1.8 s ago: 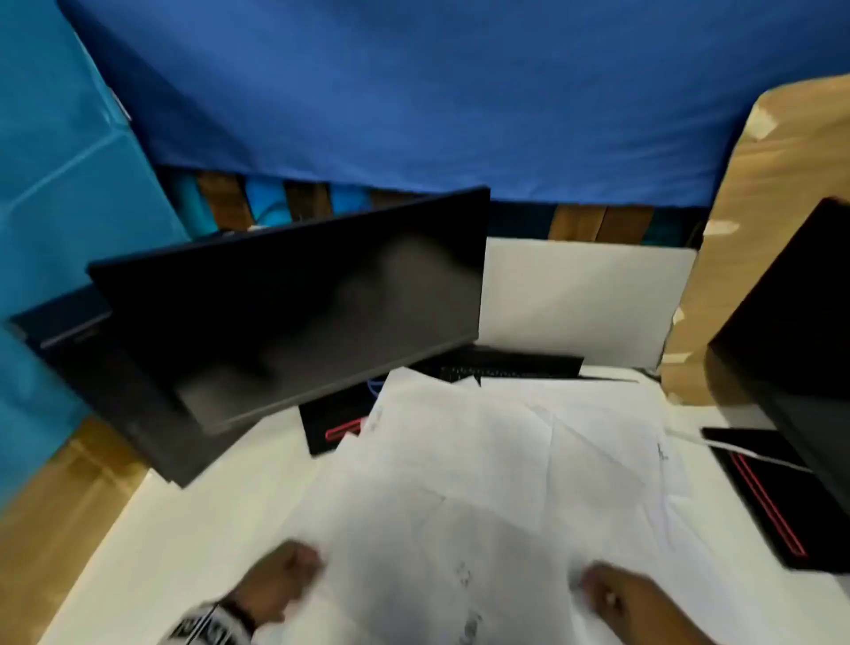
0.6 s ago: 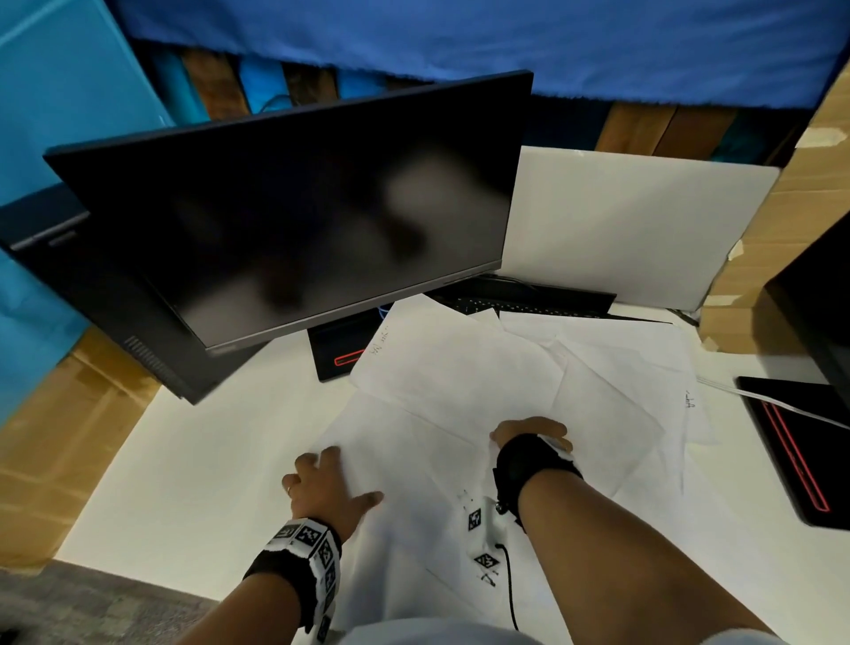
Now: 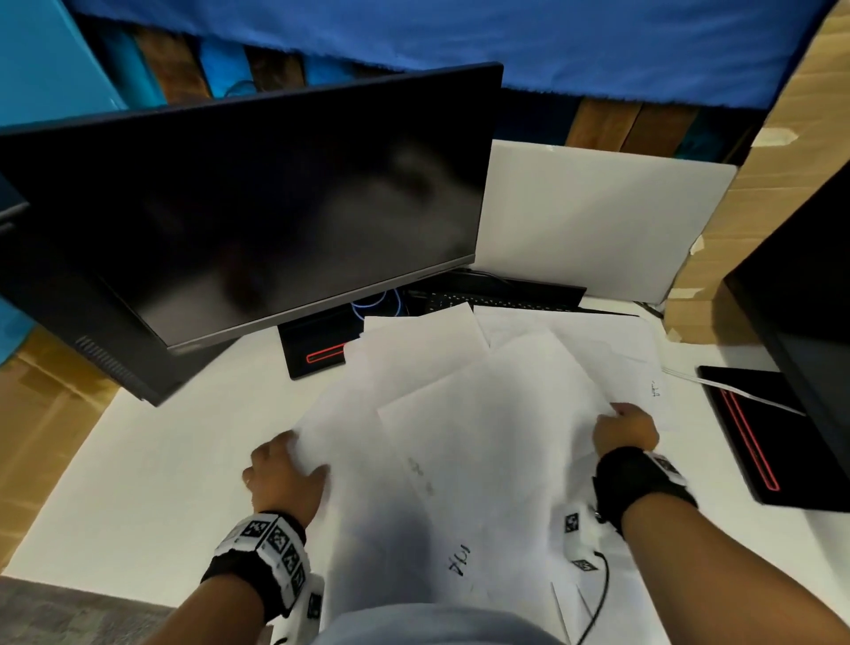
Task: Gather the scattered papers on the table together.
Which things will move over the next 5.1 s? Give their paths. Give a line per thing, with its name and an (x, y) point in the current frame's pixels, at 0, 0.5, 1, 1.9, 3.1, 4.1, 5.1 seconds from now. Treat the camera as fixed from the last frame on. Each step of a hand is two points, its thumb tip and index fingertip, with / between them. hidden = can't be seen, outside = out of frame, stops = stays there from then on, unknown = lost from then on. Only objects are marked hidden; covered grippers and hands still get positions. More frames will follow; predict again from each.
stack of white papers: (465, 459) (481, 450) (478, 444) (440, 433) (463, 454) (474, 458) (443, 466)
left hand: (324, 468)/(289, 439) (367, 448)/(336, 416) (370, 433)/(366, 441) (369, 404)/(365, 420) (371, 441)/(348, 426) (439, 471)/(423, 435) (371, 454)/(355, 449)
right hand: (607, 420)/(610, 412) (564, 450)/(611, 479) (573, 445)/(593, 437) (480, 424)/(471, 399) (557, 436)/(570, 435) (524, 409)/(533, 412) (527, 458)/(528, 437)

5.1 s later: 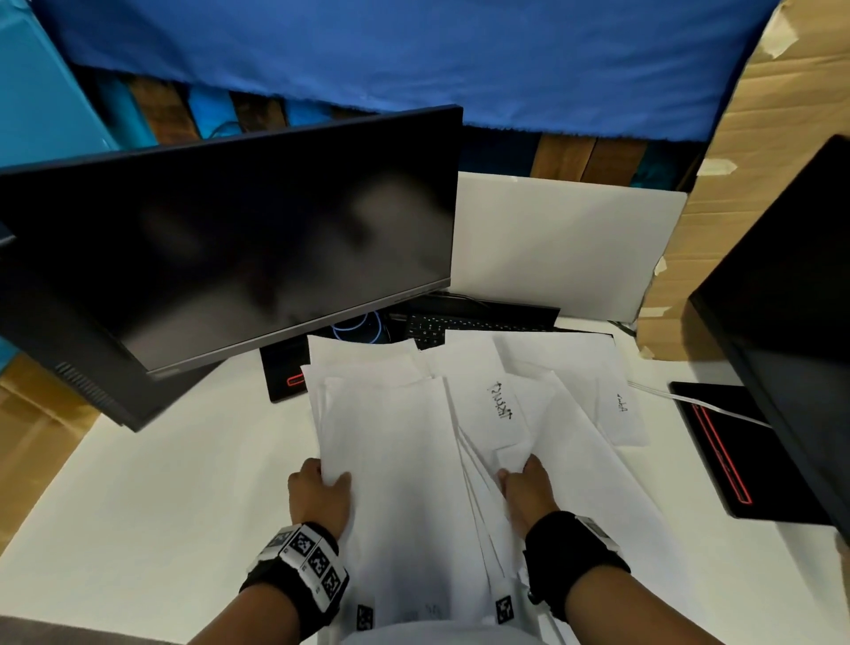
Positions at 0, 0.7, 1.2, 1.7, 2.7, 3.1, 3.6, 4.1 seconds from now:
stack of white papers: (418, 485) (421, 480) (440, 485) (444, 486) (447, 492) (441, 489) (430, 485) (417, 483)
left hand: (348, 475)/(333, 470) (323, 484)/(322, 468) (379, 482)/(371, 463) (406, 482)/(385, 472) (342, 485)/(337, 478) (341, 485)/(335, 473) (348, 478)/(339, 466) (361, 461)/(351, 464)
right hand: (503, 476)/(504, 455) (559, 408)/(560, 403) (504, 447)/(502, 438) (484, 465)/(493, 460) (613, 479)/(620, 481) (583, 464)/(596, 455) (657, 327)/(665, 307) (473, 473)/(484, 447)

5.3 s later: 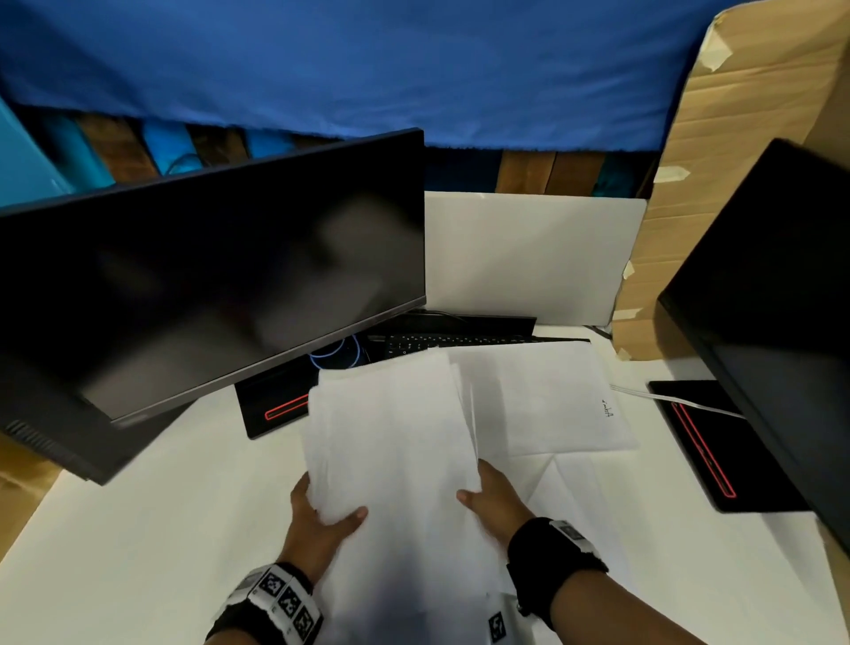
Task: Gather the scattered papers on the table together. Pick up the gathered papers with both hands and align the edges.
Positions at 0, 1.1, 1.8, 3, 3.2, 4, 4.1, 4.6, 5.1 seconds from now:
stack of white papers: (402, 492) (421, 479) (414, 487) (389, 505) (396, 504) (431, 511) (430, 503) (441, 485) (425, 502)
left hand: (366, 516)/(326, 483) (349, 516)/(348, 486) (375, 514)/(361, 500) (305, 511)/(275, 481) (303, 505)/(292, 494) (345, 470)/(329, 460) (338, 470)/(328, 463) (354, 504)/(343, 498) (372, 508)/(362, 472)
right hand: (458, 494)/(456, 468) (550, 437)/(542, 438) (463, 460)/(468, 453) (501, 520)/(541, 473) (532, 498)/(538, 475) (609, 489)/(593, 476) (635, 444)/(620, 421) (516, 461)/(520, 445) (483, 502)/(512, 484)

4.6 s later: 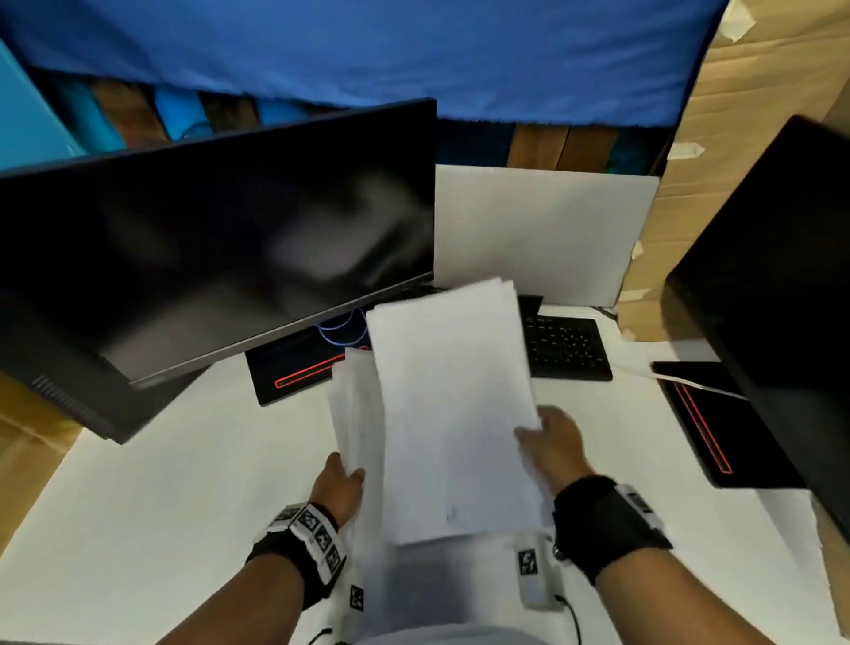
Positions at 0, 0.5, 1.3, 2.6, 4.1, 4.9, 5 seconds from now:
stack of white papers: (445, 452) (429, 469) (450, 346) (442, 364) (448, 363) (441, 370) (439, 367)
left hand: (360, 468)/(350, 464) (378, 471)/(369, 438) (390, 353)/(377, 316) (383, 342)/(370, 301) (386, 358)/(385, 339) (396, 336)/(334, 290) (392, 326)/(317, 270)
right hand: (518, 431)/(523, 416) (484, 470)/(513, 454) (521, 352)/(536, 318) (514, 336)/(572, 285) (503, 414)/(507, 394) (517, 356)/(582, 307) (512, 343)/(567, 290)

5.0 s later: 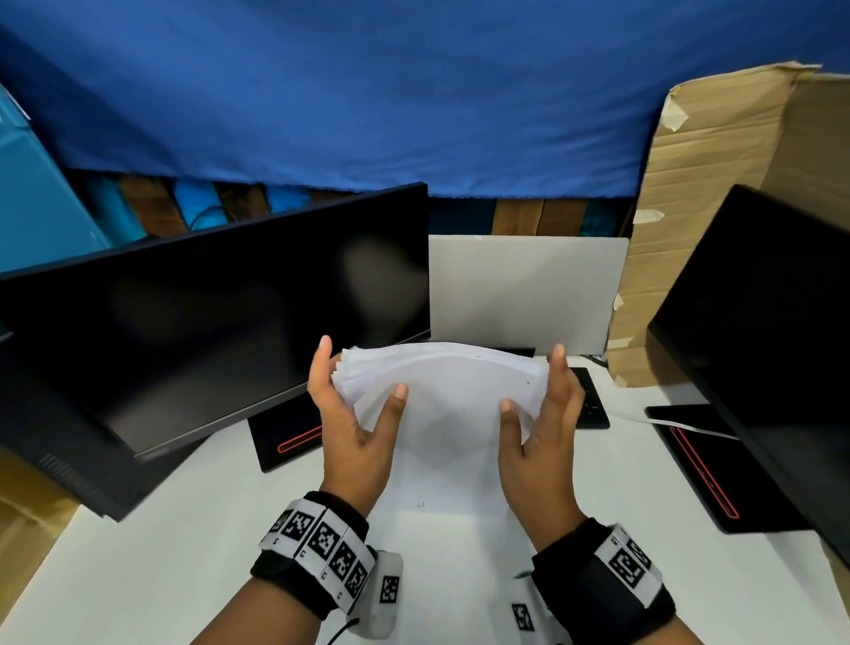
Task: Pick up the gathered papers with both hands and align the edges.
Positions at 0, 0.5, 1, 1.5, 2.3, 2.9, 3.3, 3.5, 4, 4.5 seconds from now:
stack of white papers: (445, 426) (441, 430) (441, 432) (441, 423) (442, 420) (441, 431) (449, 408) (446, 423) (477, 438) (451, 463)
left hand: (399, 388)/(330, 340) (380, 354)/(351, 345) (381, 363)/(349, 341) (378, 399)/(373, 373) (387, 436)/(380, 400) (382, 431)/(377, 398) (392, 414)/(378, 381) (393, 422)/(380, 393) (381, 396)/(383, 381) (345, 441)/(344, 414)
right hand: (510, 398)/(556, 349) (500, 397)/(500, 355) (527, 398)/(542, 361) (498, 422)/(503, 401) (503, 434)/(499, 415) (484, 435)/(512, 401) (507, 423)/(515, 400) (493, 441)/(509, 414) (520, 418)/(494, 400) (551, 454)/(563, 421)

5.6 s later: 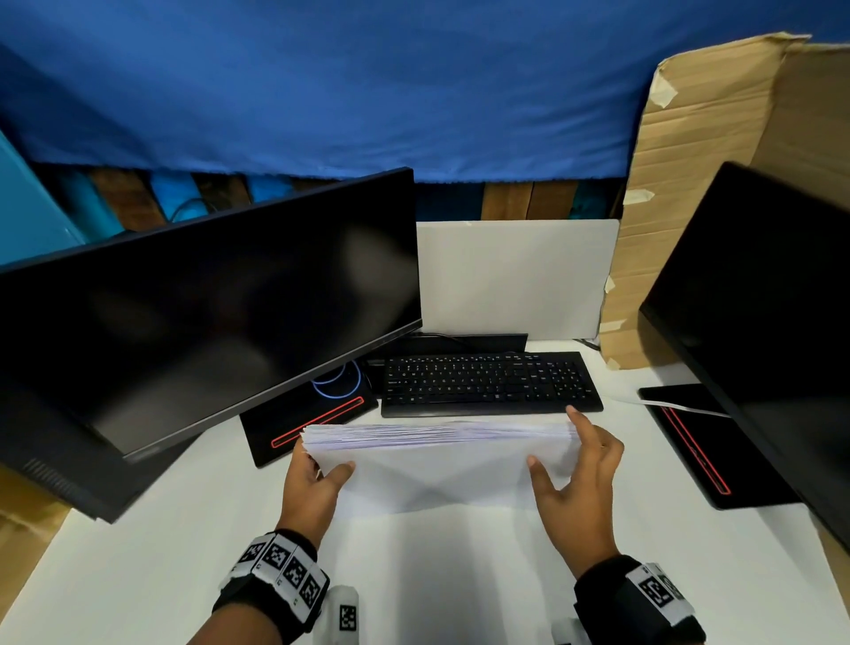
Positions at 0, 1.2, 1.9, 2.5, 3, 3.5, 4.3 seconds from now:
stack of white papers: (441, 465) (442, 458) (443, 450) (443, 454) (442, 443) (438, 453) (433, 408)
left hand: (351, 466)/(337, 432) (345, 453)/(337, 429) (337, 442)/(339, 420) (330, 451)/(335, 430) (331, 445)/(330, 436) (336, 451)/(315, 435) (359, 406)/(361, 374)
right hand: (534, 459)/(565, 410) (549, 457)/(556, 464) (562, 441)/(563, 423) (549, 463)/(554, 465) (554, 449)/(555, 448) (447, 459)/(440, 405) (504, 408)/(509, 379)

